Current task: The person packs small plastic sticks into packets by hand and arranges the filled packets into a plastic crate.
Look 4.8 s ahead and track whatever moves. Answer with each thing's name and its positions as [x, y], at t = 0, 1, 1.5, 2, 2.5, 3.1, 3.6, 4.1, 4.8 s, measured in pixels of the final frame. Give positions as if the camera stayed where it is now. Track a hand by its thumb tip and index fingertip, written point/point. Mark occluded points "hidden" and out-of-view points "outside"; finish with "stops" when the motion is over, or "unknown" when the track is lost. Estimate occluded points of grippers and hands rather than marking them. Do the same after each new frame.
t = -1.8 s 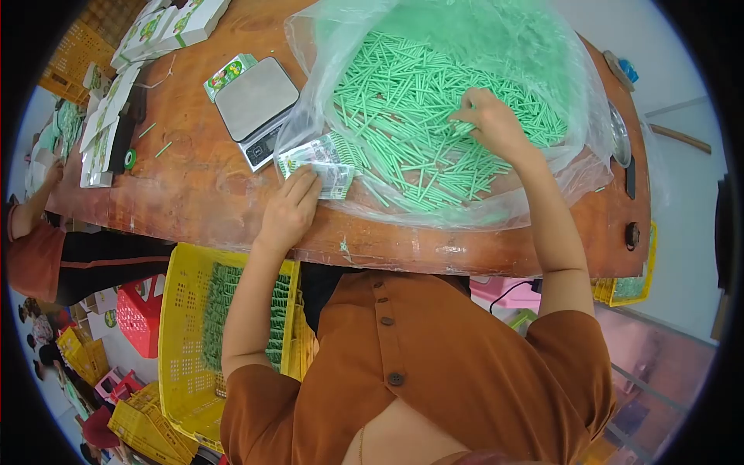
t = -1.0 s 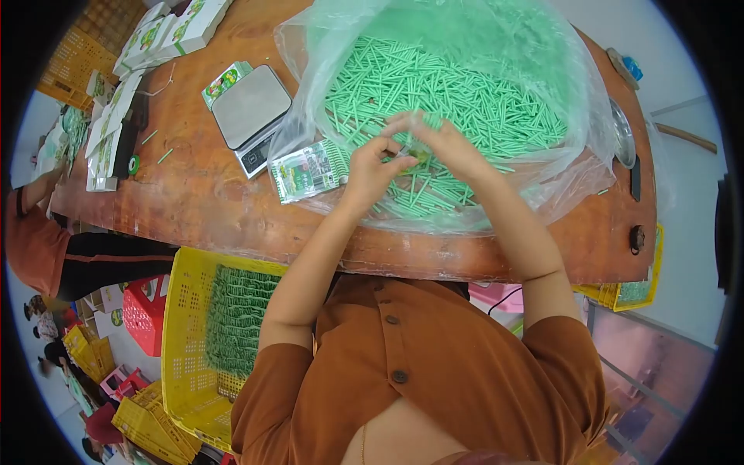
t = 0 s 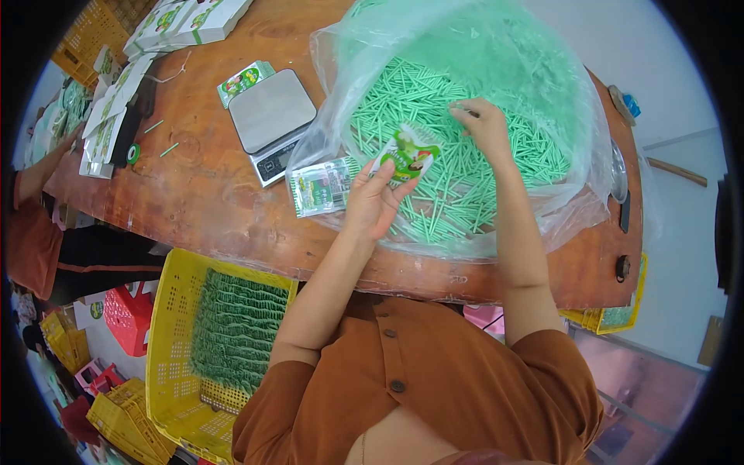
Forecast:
green printed packet: [407, 155] [413, 168] [326, 175] [180, 317] hidden hidden hidden hidden hidden
bunch of green sticks: hidden hidden hidden hidden hidden hidden [454, 89] [471, 110] [496, 203]
left hand: [389, 161]/[395, 147] [388, 169]/[399, 157] [316, 177]/[332, 161] [190, 325]/[183, 321] [193, 372]/[192, 370] [186, 351]/[180, 349] [254, 253]/[255, 242] [441, 77]/[445, 73] [324, 221]/[332, 200]
right hand: [452, 111]/[454, 105] [431, 142]/[437, 135] [349, 142]/[352, 135] [201, 316]/[191, 332] [285, 285]/[282, 283] [441, 82]/[424, 77] [451, 98]/[452, 92] [464, 110]/[453, 101] [488, 209]/[493, 188]

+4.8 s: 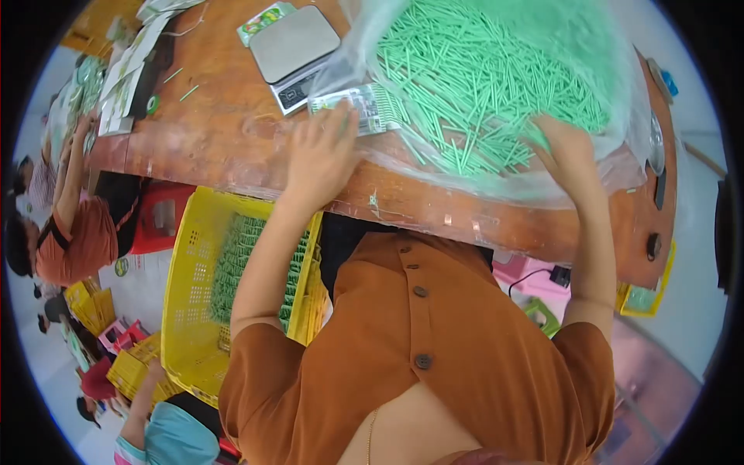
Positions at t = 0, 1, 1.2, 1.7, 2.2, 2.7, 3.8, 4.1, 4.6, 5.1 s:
green printed packet: [349, 112] [433, 126] [423, 136] [303, 167] hidden hidden hidden hidden hidden hidden
bunch of green sticks: [534, 135] [468, 74] [425, 110] hidden hidden hidden hidden hidden hidden hidden
bunch of green sticks: hidden hidden hidden hidden hidden hidden [480, 64] [488, 59] [502, 51] [467, 71]
left hand: [345, 142]/[354, 119] [429, 137]/[412, 131] [421, 133]/[417, 131] [282, 200]/[274, 188] [210, 318]/[212, 318] [203, 287]/[197, 288] [458, 15]/[470, 16] [487, 35]/[478, 22] [362, 76]/[342, 49] [357, 138]/[356, 125]
right hand: [524, 141]/[530, 119] [459, 70]/[439, 72] [427, 114]/[416, 92] [313, 173]/[284, 168] [339, 195]/[327, 192] [494, 35]/[487, 24] [479, 75]/[479, 67] [468, 75]/[463, 56] [487, 52]/[478, 49] [448, 73]/[447, 73]

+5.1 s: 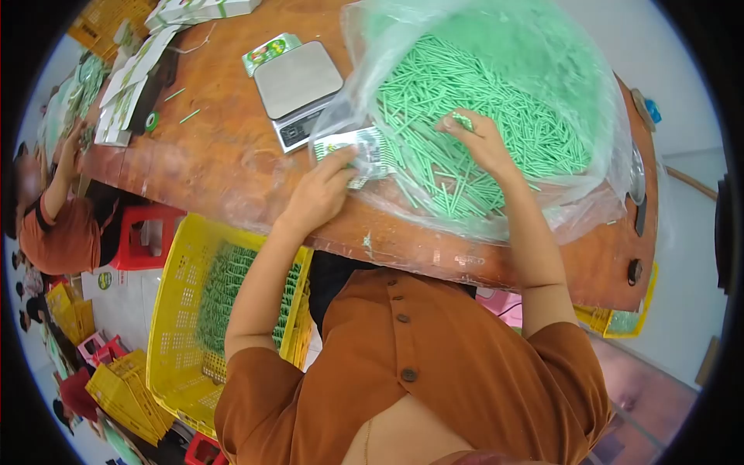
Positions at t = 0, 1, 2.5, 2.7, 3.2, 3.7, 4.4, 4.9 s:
green printed packet: [351, 155] [410, 163] hidden hidden hidden hidden hidden hidden
bunch of green sticks: hidden hidden hidden hidden [451, 81] [501, 87] [452, 151] [485, 119]
left hand: [357, 182]/[356, 170] [404, 175]/[405, 152] [243, 341]/[243, 348] [236, 307]/[235, 298] [310, 254]/[310, 238] [507, 89]/[476, 44] [303, 173]/[303, 163] [350, 184]/[357, 170]
right hand: [445, 124]/[443, 123] [428, 163]/[412, 157] [450, 100]/[450, 86] [440, 94]/[446, 86] [441, 84]/[454, 81] [491, 91]/[483, 88] [448, 163]/[455, 146] [476, 128]/[477, 116]

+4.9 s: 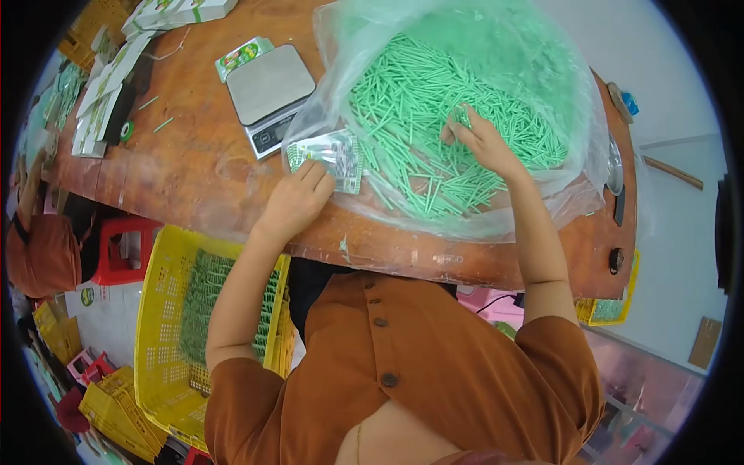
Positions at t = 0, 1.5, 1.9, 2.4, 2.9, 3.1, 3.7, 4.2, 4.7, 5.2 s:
green printed packet: [323, 156] [400, 184] [395, 154] [390, 149] [324, 208] [181, 332] [236, 373] [269, 392] [264, 383] hidden
bunch of green sticks: [459, 117] [427, 169] hidden hidden hidden hidden hidden hidden hidden hidden
left hand: [324, 188]/[330, 174] [396, 183]/[396, 180] [384, 153]/[389, 146] [376, 151]/[381, 143] [287, 239]/[278, 208] [185, 339]/[174, 332] [273, 372]/[275, 375] [267, 395]/[270, 390] [259, 376]/[262, 372] [229, 368]/[232, 368]
right hand: [450, 127]/[451, 115] [408, 171]/[398, 164] [460, 101]/[455, 97] [448, 87]/[452, 81] [311, 238]/[284, 249] [291, 249]/[273, 252] [403, 197]/[395, 192] [351, 196]/[352, 193] [332, 200]/[333, 196] [318, 206]/[319, 202]

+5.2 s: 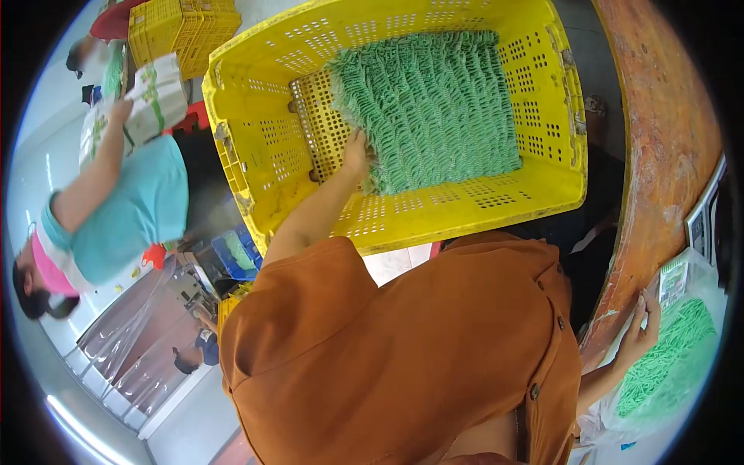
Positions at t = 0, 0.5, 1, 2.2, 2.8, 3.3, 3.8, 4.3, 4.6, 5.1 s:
yellow plastic crate: [398, 119] [398, 119] [398, 119] [398, 119] [401, 121] [400, 120] [399, 121] [518, 157] stops
left hand: [362, 131]/[359, 128] [348, 70]/[339, 69] [366, 169]/[367, 172] [382, 171]/[383, 167] [288, 202]/[289, 202] [320, 187]/[323, 189] [321, 183]/[325, 186] [183, 286]/[185, 279] [580, 262]/[602, 258] [617, 342]/[613, 338]
right hand: [644, 300]/[645, 295] [635, 314]/[637, 308] [630, 326]/[632, 320] [607, 320]/[612, 315] [462, 232]/[451, 214] [478, 220]/[465, 210] [473, 229]/[458, 217] [459, 295]/[459, 272] [597, 367]/[603, 349] [650, 391]/[651, 389]

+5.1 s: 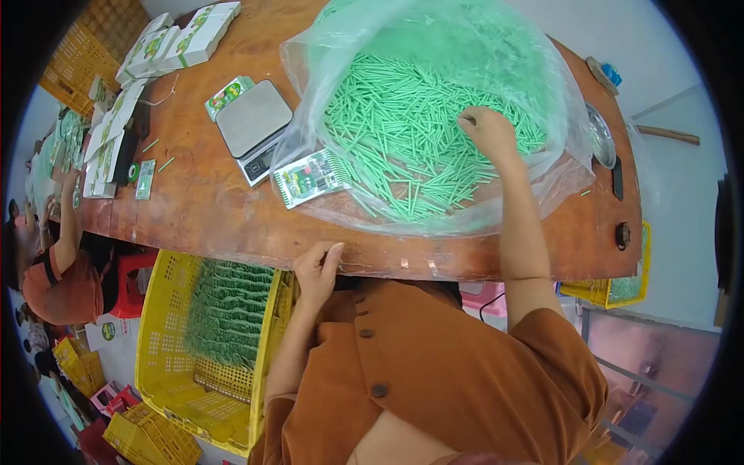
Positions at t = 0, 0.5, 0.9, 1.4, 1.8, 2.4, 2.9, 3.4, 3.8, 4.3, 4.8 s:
green printed packet: [308, 178] [308, 178] [308, 178] [308, 178] [308, 178] [308, 178] [309, 171] [398, 181] [383, 180] [340, 160] [177, 360]
bunch of green sticks: hidden hidden [445, 112] [450, 111] [458, 109] [456, 98] [444, 121] [455, 137] [403, 161] hidden hidden
left hand: [342, 247]/[342, 251] [336, 242]/[337, 245] [334, 243]/[333, 242] [347, 208]/[348, 205] [434, 83]/[430, 80] [369, 91]/[362, 74] [317, 201]/[322, 182] [389, 193]/[379, 187] [390, 184]/[382, 181] [339, 174]/[335, 165] [183, 361]/[176, 355]
right hand: [460, 120]/[462, 118] [418, 138]/[436, 129] [431, 118]/[441, 111] [443, 117]/[444, 111] [451, 113]/[454, 108] [443, 98]/[435, 92] [428, 118]/[433, 112] [454, 115]/[437, 125] [389, 158]/[382, 148] [354, 164]/[350, 154] [294, 209]/[272, 199]

